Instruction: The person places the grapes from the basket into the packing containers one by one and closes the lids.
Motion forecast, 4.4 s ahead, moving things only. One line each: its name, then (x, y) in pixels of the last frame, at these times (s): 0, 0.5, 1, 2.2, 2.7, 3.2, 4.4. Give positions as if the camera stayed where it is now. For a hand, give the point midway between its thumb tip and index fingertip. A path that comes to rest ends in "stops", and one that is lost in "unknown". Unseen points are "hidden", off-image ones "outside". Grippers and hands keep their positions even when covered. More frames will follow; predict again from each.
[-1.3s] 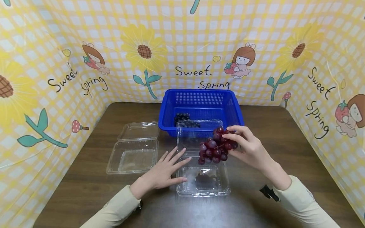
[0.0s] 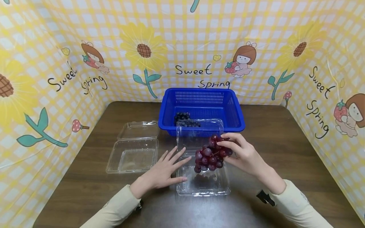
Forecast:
bunch of red grapes: (212, 155) (211, 158) (209, 161) (206, 167) (203, 170) (201, 173) (200, 173)
right hand: (214, 148) (212, 151) (210, 154) (207, 159) (205, 161) stops

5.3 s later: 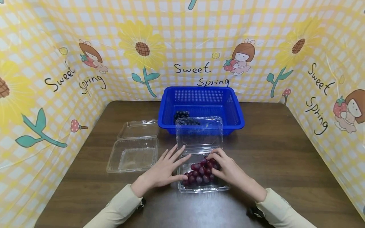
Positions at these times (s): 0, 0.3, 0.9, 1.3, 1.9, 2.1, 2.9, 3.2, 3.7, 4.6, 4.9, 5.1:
right hand: (203, 163) (202, 163) (202, 164) (203, 165) (206, 164) (209, 162) (214, 157) (212, 157) (213, 154) (212, 146) (213, 144) (213, 143)

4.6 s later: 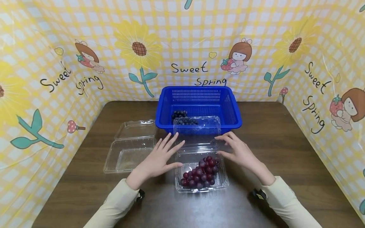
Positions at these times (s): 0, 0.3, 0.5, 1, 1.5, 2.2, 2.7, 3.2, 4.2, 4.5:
right hand: (210, 146) (210, 143) (211, 142) (211, 140) (211, 136) (211, 128) (209, 126) (211, 124) stops

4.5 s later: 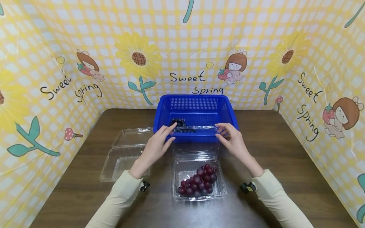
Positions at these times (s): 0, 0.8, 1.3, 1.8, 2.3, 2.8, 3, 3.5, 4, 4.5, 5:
clear plastic clamshell container: (197, 170) (197, 166) (197, 165) (196, 163) (196, 161) stops

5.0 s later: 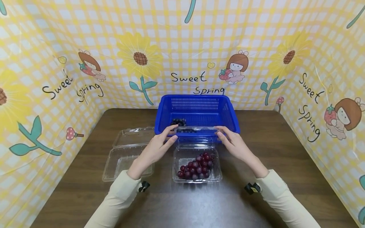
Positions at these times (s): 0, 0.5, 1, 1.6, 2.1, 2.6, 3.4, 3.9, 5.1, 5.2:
left hand: (171, 130) (170, 133) (172, 138) (174, 142) (175, 145) (174, 148) (173, 153) (172, 156) (172, 162) (173, 162)
right hand: (210, 130) (210, 134) (211, 137) (209, 141) (209, 145) (210, 150) (209, 154) (209, 158) (209, 162) (209, 163)

